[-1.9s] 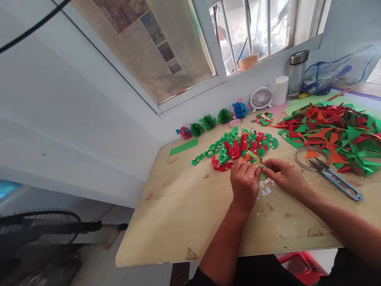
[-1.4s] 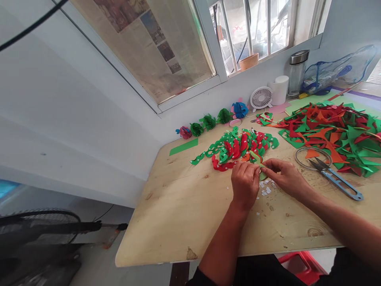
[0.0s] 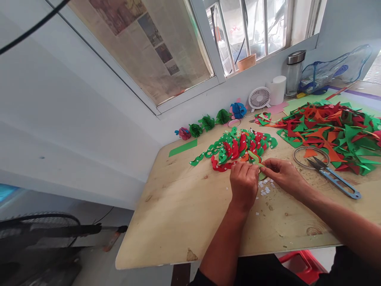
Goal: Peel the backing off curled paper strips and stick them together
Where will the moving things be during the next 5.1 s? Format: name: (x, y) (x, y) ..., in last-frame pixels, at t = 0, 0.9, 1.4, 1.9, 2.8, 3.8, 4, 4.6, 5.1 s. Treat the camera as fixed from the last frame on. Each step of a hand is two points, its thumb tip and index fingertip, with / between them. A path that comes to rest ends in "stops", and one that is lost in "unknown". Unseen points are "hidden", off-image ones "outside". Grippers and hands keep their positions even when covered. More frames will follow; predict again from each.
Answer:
left hand: (258, 168)/(259, 169) (254, 168)/(256, 169) (251, 167)/(252, 164) (250, 167)/(251, 163) (252, 166)/(249, 163) (259, 169)/(258, 165) stops

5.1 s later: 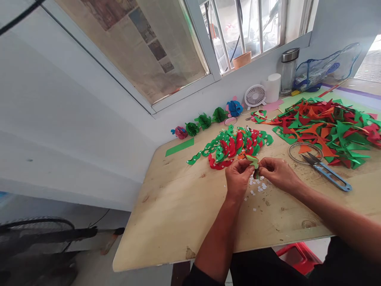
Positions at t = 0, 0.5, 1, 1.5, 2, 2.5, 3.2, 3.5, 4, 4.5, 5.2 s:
stack of wavy green and red paper strips: (255, 164) (255, 163) (253, 163) (254, 163) (250, 163) (243, 161) (250, 161) (254, 154) (258, 152) stops
left hand: (256, 167)/(253, 164) (257, 166)/(253, 164) (252, 166)/(251, 163) (254, 166)/(254, 164) (247, 161)/(244, 160) (239, 159)/(235, 157) (248, 161)/(244, 159) (252, 163)/(251, 163) (258, 168)/(258, 160) (259, 170)/(260, 159) (257, 166)/(255, 161)
right hand: (259, 170)/(258, 174) (259, 169)/(257, 174) (258, 166)/(259, 173) (257, 167)/(256, 170) (257, 168)/(260, 174) (255, 167)/(254, 173) (252, 169)/(258, 174) (256, 162)/(261, 169) (257, 161)/(261, 168) stops

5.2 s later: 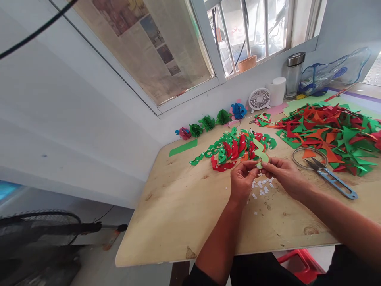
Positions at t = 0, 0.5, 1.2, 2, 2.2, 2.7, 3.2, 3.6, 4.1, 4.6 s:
right hand: (261, 163)/(262, 170) (259, 165)/(263, 172) (260, 166)/(264, 174) (259, 167)/(270, 176) (259, 167)/(270, 175) (259, 167)/(269, 176) (259, 168)/(269, 177) (260, 169)/(269, 177) (259, 167)/(268, 176) (261, 165)/(263, 172)

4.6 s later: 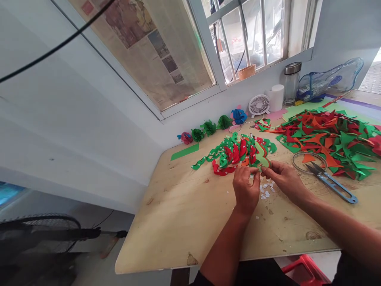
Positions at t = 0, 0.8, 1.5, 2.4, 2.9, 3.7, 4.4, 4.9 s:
left hand: (258, 173)/(260, 172) (257, 173)/(259, 175) (256, 175)/(261, 178) (256, 174)/(258, 175) (255, 174)/(258, 175) (252, 175)/(256, 174) (251, 178)/(257, 178) (252, 169)/(249, 163)

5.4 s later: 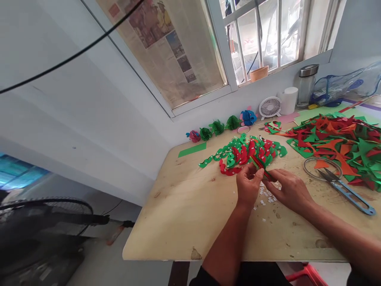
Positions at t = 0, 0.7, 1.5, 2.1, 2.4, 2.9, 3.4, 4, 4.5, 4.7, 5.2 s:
stack of wavy green and red paper strips: (260, 166) (265, 171) (266, 173) (265, 170) (268, 169) (268, 170) (265, 170) (270, 167) (270, 167) (267, 170) (267, 171)
left hand: (264, 170)/(263, 166) (265, 171)/(267, 166) (261, 174)/(262, 167) (256, 172)/(258, 167) (253, 170)/(253, 167) (253, 169)/(256, 165) (257, 173)/(255, 167) (254, 171)/(253, 168) (256, 171)/(256, 166) (259, 173)/(261, 169) (263, 174)/(264, 170)
right hand: (265, 180)/(268, 183) (269, 171)/(263, 174) (274, 168)/(265, 167) (277, 167)/(272, 167) (277, 165)/(274, 165) (276, 167)/(271, 165) (274, 168)/(270, 165) (278, 164)/(277, 164) (278, 164)/(277, 165) (275, 167)/(273, 167) (274, 168)/(271, 168)

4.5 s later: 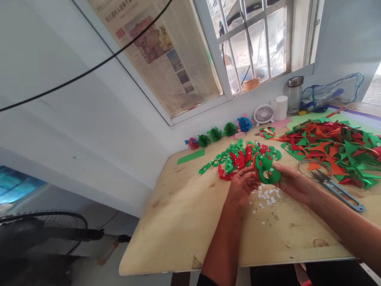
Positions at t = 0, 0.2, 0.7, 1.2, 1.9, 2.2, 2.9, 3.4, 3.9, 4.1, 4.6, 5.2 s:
stack of wavy green and red paper strips: (266, 169) (263, 172) (263, 173) (265, 171) (263, 174) (262, 176) (260, 179) (260, 180) (259, 180) (260, 179) (258, 183) (266, 168)
left hand: (252, 173)/(253, 169) (256, 175)/(258, 172) (259, 176)/(261, 172) (255, 175)/(255, 174) (256, 177)/(254, 172) (260, 176)/(256, 175) (253, 171)/(248, 168) (253, 172)/(249, 170) (253, 171)/(249, 169) (253, 172)/(250, 168) (246, 173)/(248, 164) (233, 170)/(232, 167)
right hand: (273, 166)/(272, 167) (270, 169)/(268, 169) (269, 170)/(267, 170) (271, 168)/(270, 170) (267, 172)/(265, 172) (265, 174)/(264, 178) (262, 179)/(261, 181) (261, 181)/(260, 187) (261, 184)/(256, 185) (261, 184)/(255, 183) (261, 187)/(256, 187) (266, 173)/(264, 172)

